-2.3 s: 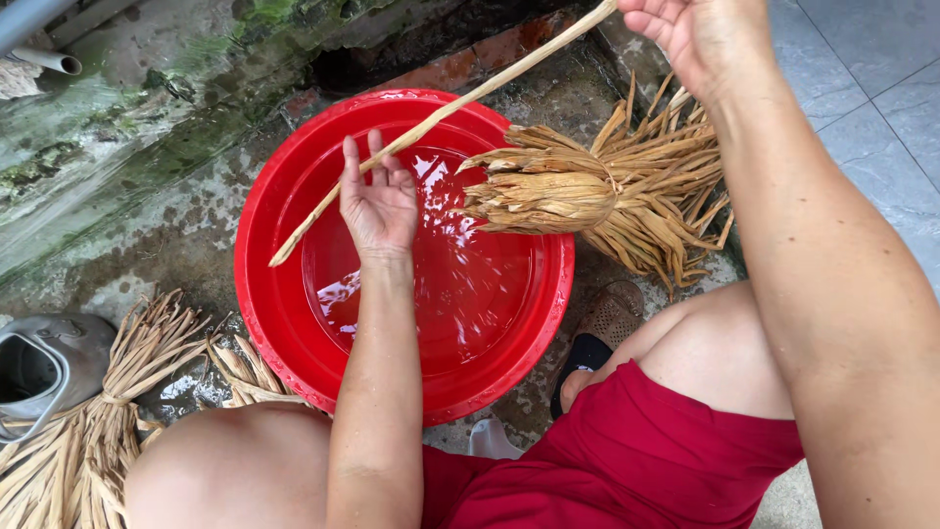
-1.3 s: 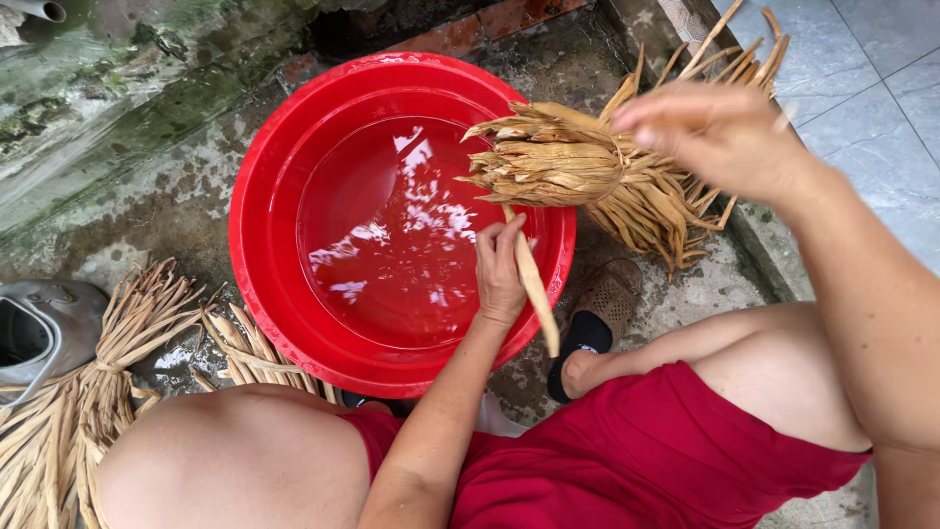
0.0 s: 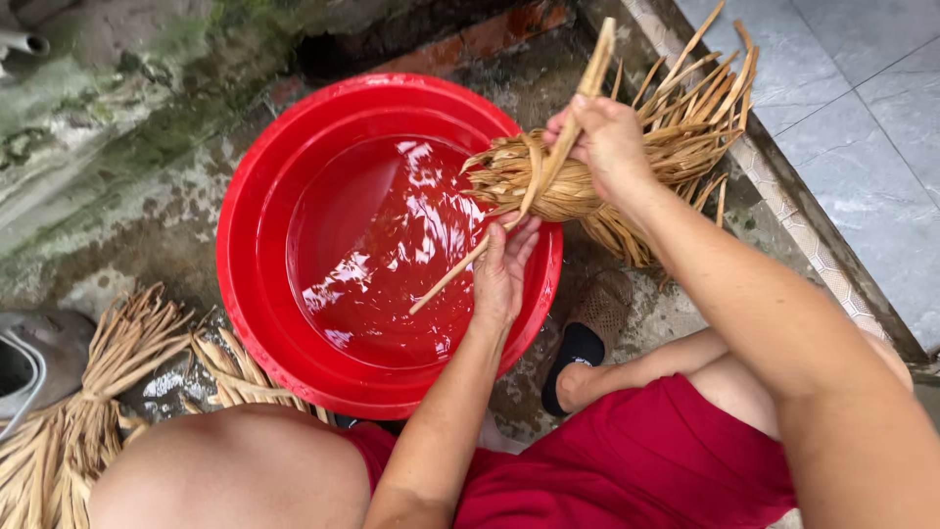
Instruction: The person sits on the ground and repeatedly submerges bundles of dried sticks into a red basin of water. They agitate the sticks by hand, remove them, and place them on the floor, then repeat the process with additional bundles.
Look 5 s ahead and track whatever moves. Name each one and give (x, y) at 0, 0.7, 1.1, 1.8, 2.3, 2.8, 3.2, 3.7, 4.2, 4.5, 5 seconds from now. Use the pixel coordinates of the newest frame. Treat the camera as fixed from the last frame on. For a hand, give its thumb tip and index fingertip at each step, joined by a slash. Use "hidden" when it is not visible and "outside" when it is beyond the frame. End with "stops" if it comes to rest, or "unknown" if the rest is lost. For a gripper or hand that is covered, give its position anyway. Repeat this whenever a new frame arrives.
golden bundle of dried stalks: (624, 169) (627, 98) (597, 73) (602, 88) (603, 131) (646, 166) (645, 250) (648, 180) (669, 202) (671, 187) (620, 210)
long single dried stalk: (532, 188) (547, 136) (540, 129) (531, 140) (486, 168) (543, 186) (540, 213) (549, 229) (549, 216) (537, 211) (531, 237)
left hand: (495, 225)/(518, 212) (517, 169)/(546, 204) (506, 180)/(530, 218) (472, 175)/(492, 188) (488, 170)/(509, 173) (549, 200)/(551, 210) (529, 197)/(539, 196) (542, 223)/(537, 216) (523, 201)/(530, 188) (456, 176)/(507, 189) (476, 187)/(496, 220)
right hand: (577, 92)/(560, 110) outside/(546, 25) outside/(539, 15) (472, 72)/(474, 101) (483, 167)/(488, 189) (513, 176)/(535, 176) (543, 207)/(553, 210) (545, 213)/(529, 208) (552, 190)/(553, 194) (546, 198)/(558, 201) (579, 255)/(585, 258)

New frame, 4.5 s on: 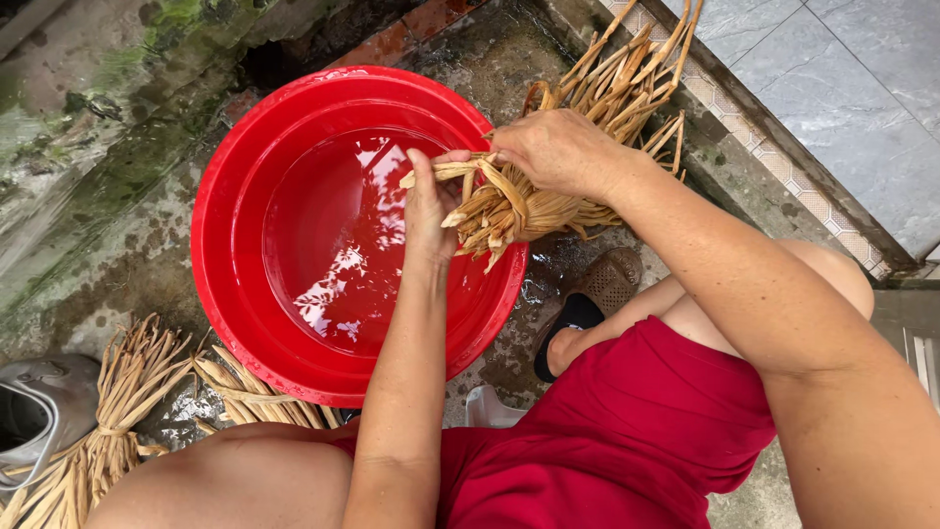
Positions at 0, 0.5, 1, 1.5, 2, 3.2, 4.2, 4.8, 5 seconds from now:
golden bundle of dried stalks: (595, 125) (564, 156) (585, 140) (596, 137) (575, 164) (576, 161) (537, 34) outside outside
long single dried stalk: (492, 176) (493, 203) (499, 188) (503, 174) (484, 154) (546, 167) hidden hidden hidden
left hand: (408, 155)/(461, 160) (434, 165)/(461, 194) (381, 146)/(422, 172) (413, 156)/(450, 143) (427, 115)/(445, 157) (472, 179)/(499, 218) outside outside outside
right hand: (497, 162)/(510, 163) (537, 212)/(545, 215) (493, 135)/(498, 160) (516, 109)/(497, 124) (486, 183)/(470, 198) (580, 91)/(563, 100) (548, 128)/outside outside (437, 90)/outside

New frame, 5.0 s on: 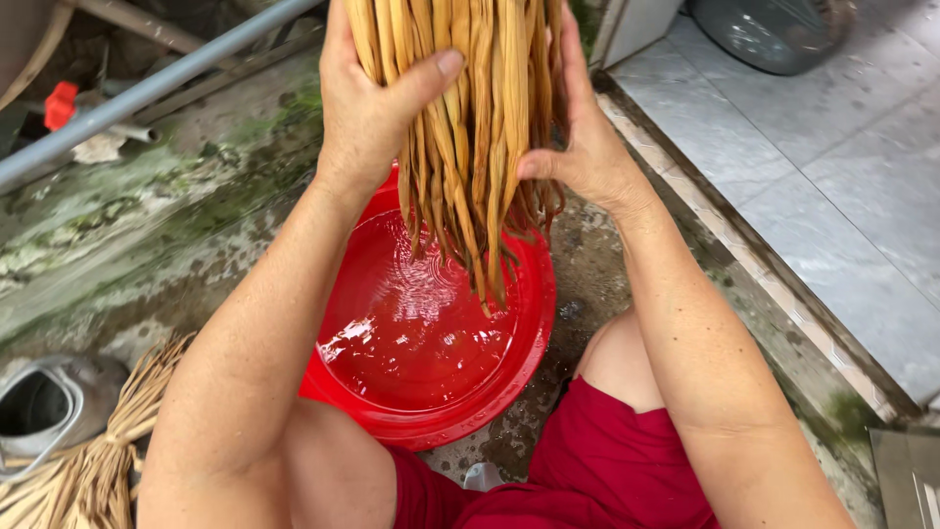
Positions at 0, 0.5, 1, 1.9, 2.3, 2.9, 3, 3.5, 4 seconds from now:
golden bundle of dried stalks: (467, 110) (445, 78) (435, 23) (24, 135) outside outside outside (56, 117) (359, 41)
left hand: (449, 60)/outside (430, 45)/outside (447, 41)/outside outside outside (48, 182)/outside (48, 185)/outside (56, 170)/outside (331, 74)/(323, 33)
right hand: (516, 182)/(573, 12) (458, 120)/(482, 36) (464, 98)/(479, 18) (431, 161)/(415, 114) (431, 186)/(414, 150) (427, 191)/(412, 164) (429, 190)/(414, 164) (426, 184)/(415, 131) (355, 129)/(441, 2)

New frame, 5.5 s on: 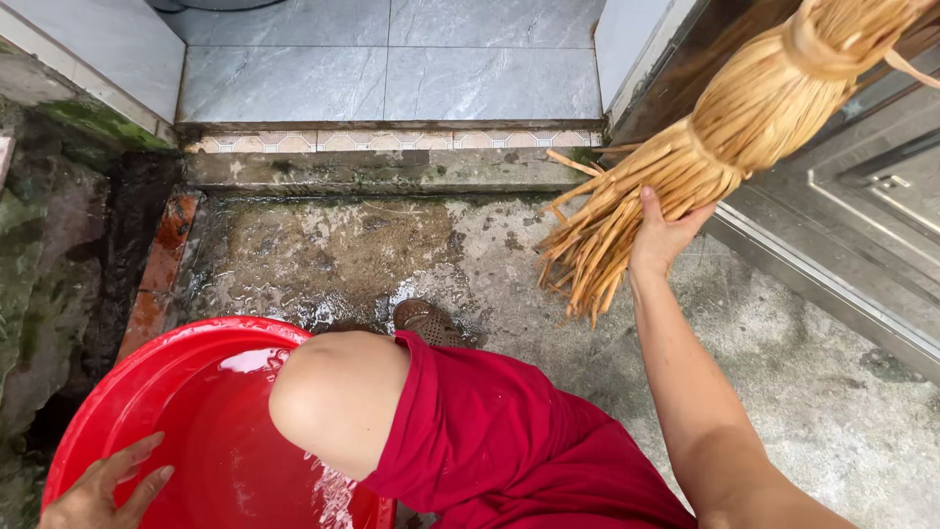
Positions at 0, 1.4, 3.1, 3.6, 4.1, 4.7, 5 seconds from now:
golden bundle of dried stalks: (720, 147) (755, 158) (558, 322) hidden hidden hidden hidden
left hand: (169, 473)/(152, 439) (173, 487)/(152, 453) outside/(90, 516) outside outside outside outside
right hand: (645, 188)/(710, 179) (682, 204)/(751, 193) (357, 192)/(346, 170) (239, 305)/(228, 297) (248, 306)/(236, 298) (200, 360)/(183, 365) (57, 503)/(2, 508)

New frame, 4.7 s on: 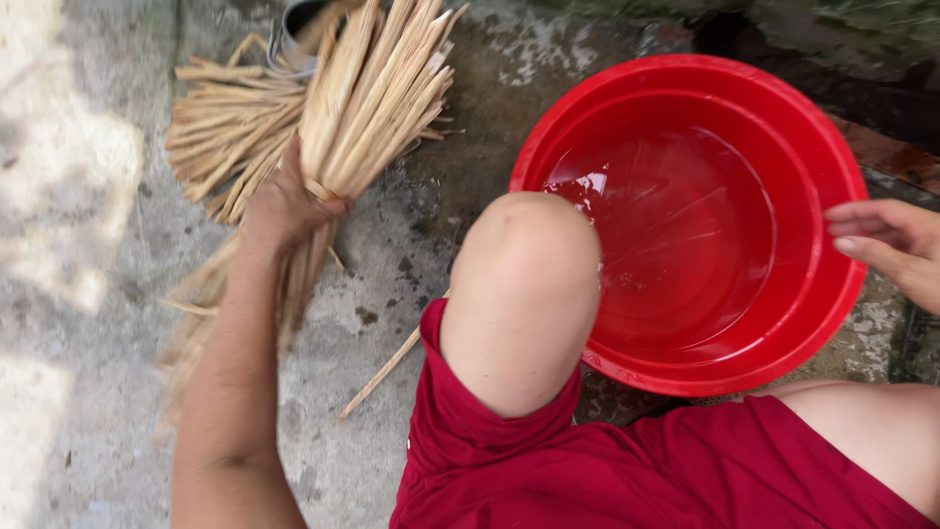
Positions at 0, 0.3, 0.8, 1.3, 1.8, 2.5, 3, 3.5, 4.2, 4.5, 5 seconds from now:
pale bundle of dried stalks: (316, 184) (456, 59) outside outside outside outside outside (871, 76) (870, 75) (875, 57) (867, 56)
thin dried stalk tie: (323, 191) (459, 72) (745, 76) outside (870, 104) (759, 232) (740, 198) (734, 175) (745, 181) (763, 167) (742, 175)
left hand: (353, 211)/(297, 137) (436, 116)/outside (879, 132)/outside (795, 157)/(831, 84) (845, 92)/(872, 34) (810, 181)/(833, 134) (871, 129)/(887, 76) (891, 22)/(901, 28) (871, 22)/(886, 46) outside/(877, 15) outside/(884, 7)
right hand: (846, 239)/(834, 213) (910, 193)/(929, 142) (830, 242)/outside (878, 190)/outside (837, 189)/outside (880, 189)/outside (908, 168)/outside (867, 188)/(891, 161) (896, 181)/(930, 168) (894, 196)/(913, 216) (912, 192)/(934, 165)

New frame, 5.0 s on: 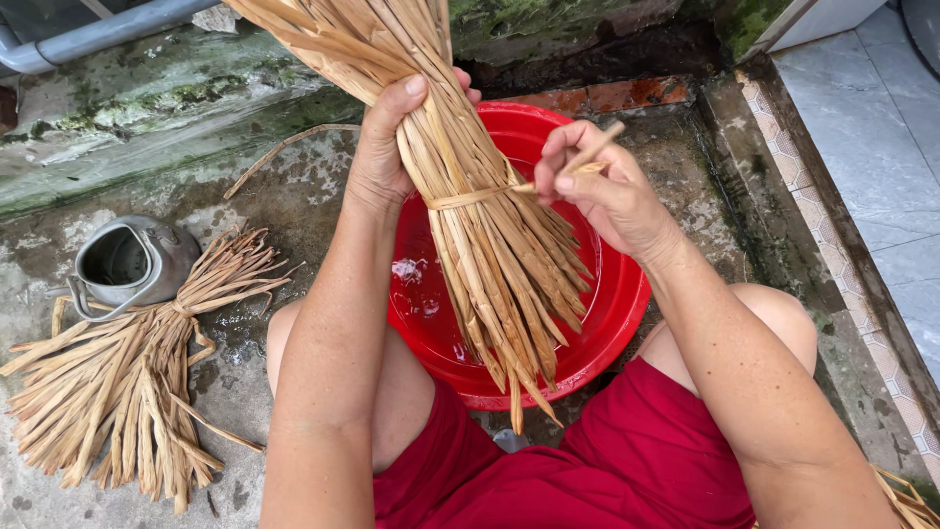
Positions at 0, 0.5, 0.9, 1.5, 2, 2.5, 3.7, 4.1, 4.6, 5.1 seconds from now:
pale bundle of dried stalks: (438, 132) (452, 132) (456, 133) (436, 171) (478, 199) (478, 206) (491, 236) (482, 235) (479, 234) (475, 287)
thin dried stalk tie: (507, 191) (511, 194) (517, 192) (652, 253) (790, 315) stops
left hand: (419, 86)/(456, 73) (442, 93)/(462, 72) (458, 102)/(467, 74) (431, 114)/(429, 98) (482, 139)/(435, 142) (490, 220)/(448, 190) (497, 258)/(453, 247) (472, 221)/(421, 214) (475, 216)/(476, 155) (480, 268)/(490, 221)
right hand: (559, 182)/(556, 159) (554, 191)/(549, 187) (547, 201)/(541, 188) unknown

